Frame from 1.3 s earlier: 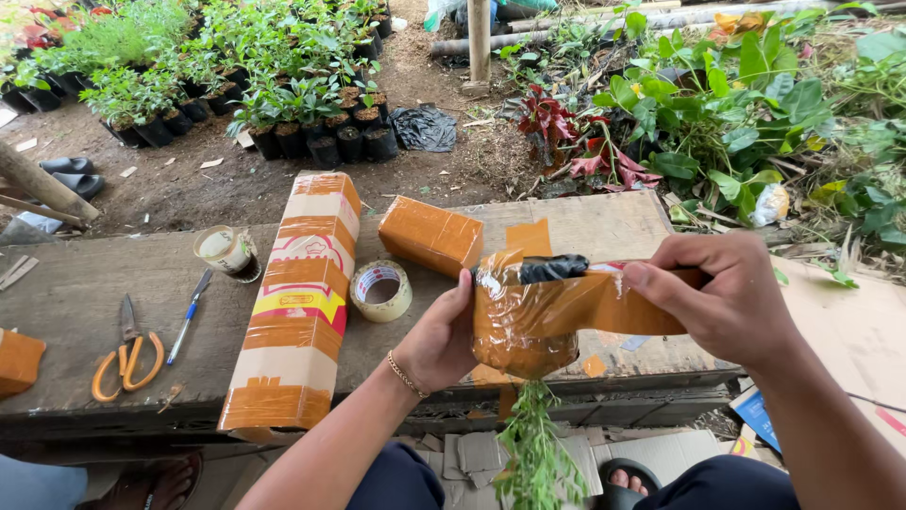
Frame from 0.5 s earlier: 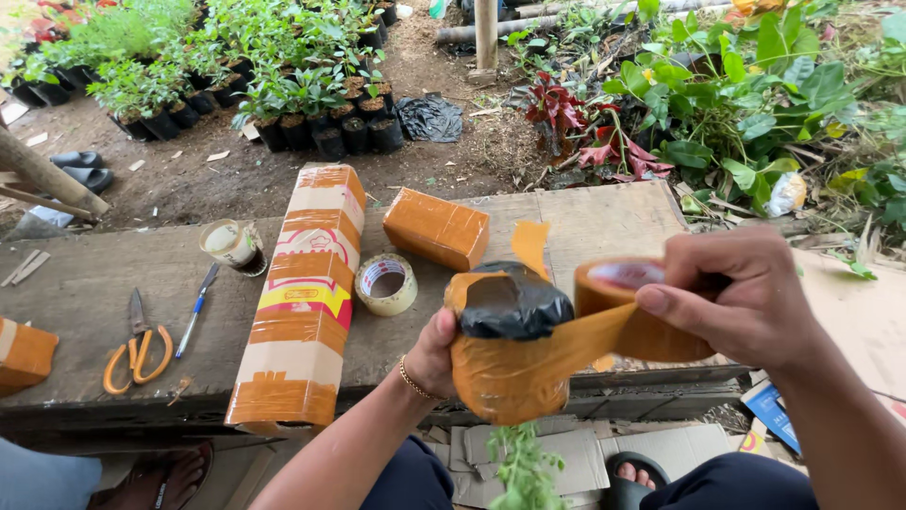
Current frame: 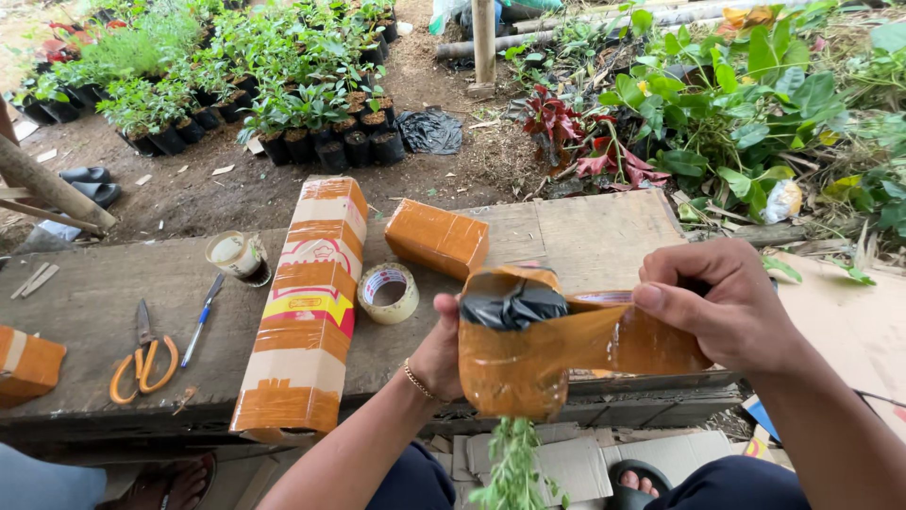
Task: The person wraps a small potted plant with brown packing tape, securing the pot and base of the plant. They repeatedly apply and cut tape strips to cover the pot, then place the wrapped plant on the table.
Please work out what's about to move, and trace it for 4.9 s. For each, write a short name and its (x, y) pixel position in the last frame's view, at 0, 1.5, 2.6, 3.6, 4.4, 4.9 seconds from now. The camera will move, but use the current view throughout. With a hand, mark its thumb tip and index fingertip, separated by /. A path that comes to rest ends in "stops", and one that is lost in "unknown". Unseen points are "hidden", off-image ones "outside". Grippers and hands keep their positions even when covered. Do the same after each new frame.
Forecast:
small potted plant wrapped in tape: (512, 351) (502, 371) (508, 339) (505, 346) (496, 333) (498, 362)
brown packing tape roll: (644, 333) (635, 325) (629, 332) (645, 345) (618, 367) (629, 345)
left hand: (439, 291)/(546, 290) (431, 336)/(499, 327) (493, 304)/(515, 293) (436, 315)/(513, 281) (454, 324)/(513, 290) (428, 315)/(525, 310)
right hand: (640, 294)/(669, 321) (635, 298)/(649, 320) (632, 341)/(607, 330) (656, 331)/(633, 326) (647, 390)/(654, 376) (647, 352)/(655, 349)

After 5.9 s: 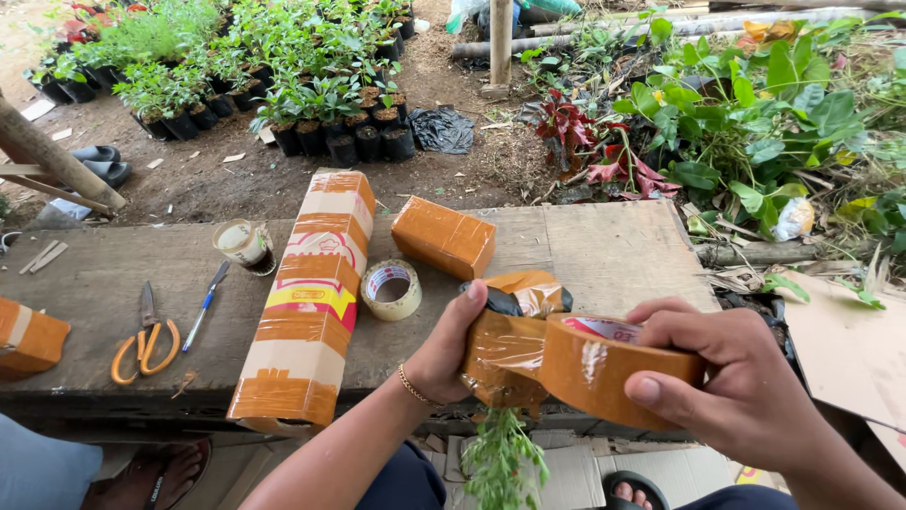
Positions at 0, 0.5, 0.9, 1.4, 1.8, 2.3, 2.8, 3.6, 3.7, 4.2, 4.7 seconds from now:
small potted plant wrapped in tape: (510, 347) (510, 354) (507, 365) (525, 347) (522, 348) (524, 362) (537, 353) (515, 353) (510, 359) (523, 338) (527, 322)
brown packing tape roll: (620, 370) (647, 355) (641, 350) (655, 333) (641, 350) (664, 357) (658, 354) (658, 357) (654, 361) (650, 347) (573, 384)
left hand: (472, 284)/(527, 296) (460, 275)/(536, 296) (452, 271)/(538, 299) (440, 255)/(540, 297) (493, 275)/(539, 304) (479, 278)/(553, 303) (478, 282)/(532, 311) (476, 311)/(532, 302) (456, 324)/(526, 304) (474, 268)/(541, 289) (580, 282)/(543, 305)
right hand: (633, 382)/(641, 376) (660, 314)/(669, 339) (661, 310)/(651, 330) (668, 271)/(655, 303) (638, 332)/(628, 344) (649, 329)/(650, 337) (645, 316)/(651, 340) (665, 345)/(686, 365) (664, 342)/(681, 359) (661, 302)/(664, 342) (583, 380)/(575, 370)

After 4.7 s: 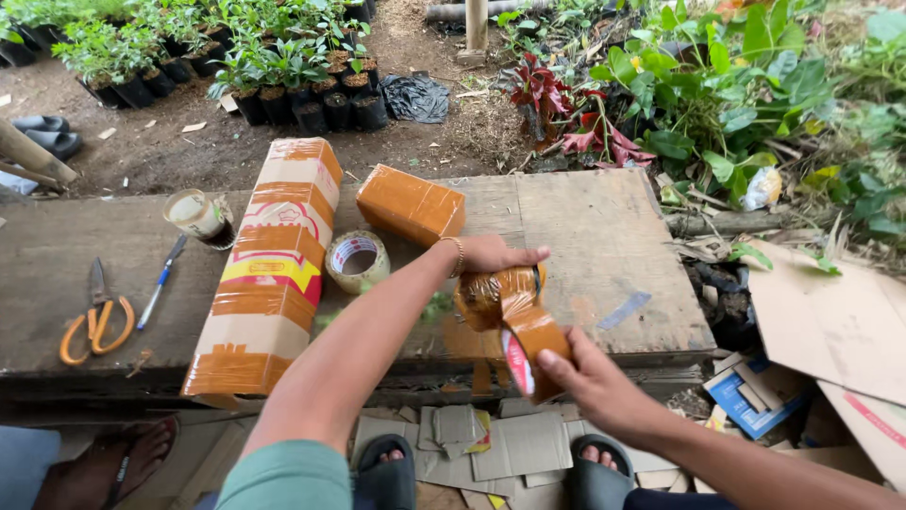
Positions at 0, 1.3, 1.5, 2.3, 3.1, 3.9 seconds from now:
small potted plant wrapped in tape: (493, 296) (499, 313) (499, 309) (503, 318) stops
brown packing tape roll: (535, 356) (534, 390) (533, 385) (536, 409) stops
thin metal cutter blade: (624, 310) (624, 310) (624, 310) (624, 310) (593, 353) (553, 354)
left hand: (543, 253)/(509, 278) (563, 296)/(527, 285) (564, 298)/(529, 276) (533, 373)/(526, 360) (541, 380)/(539, 362) (538, 371)/(540, 358)
right hand: (544, 351)/(538, 342) (530, 377)/(524, 377) (528, 375)/(523, 378) (590, 366)/(576, 353) (627, 359)/(612, 343) (588, 373)/(551, 347)

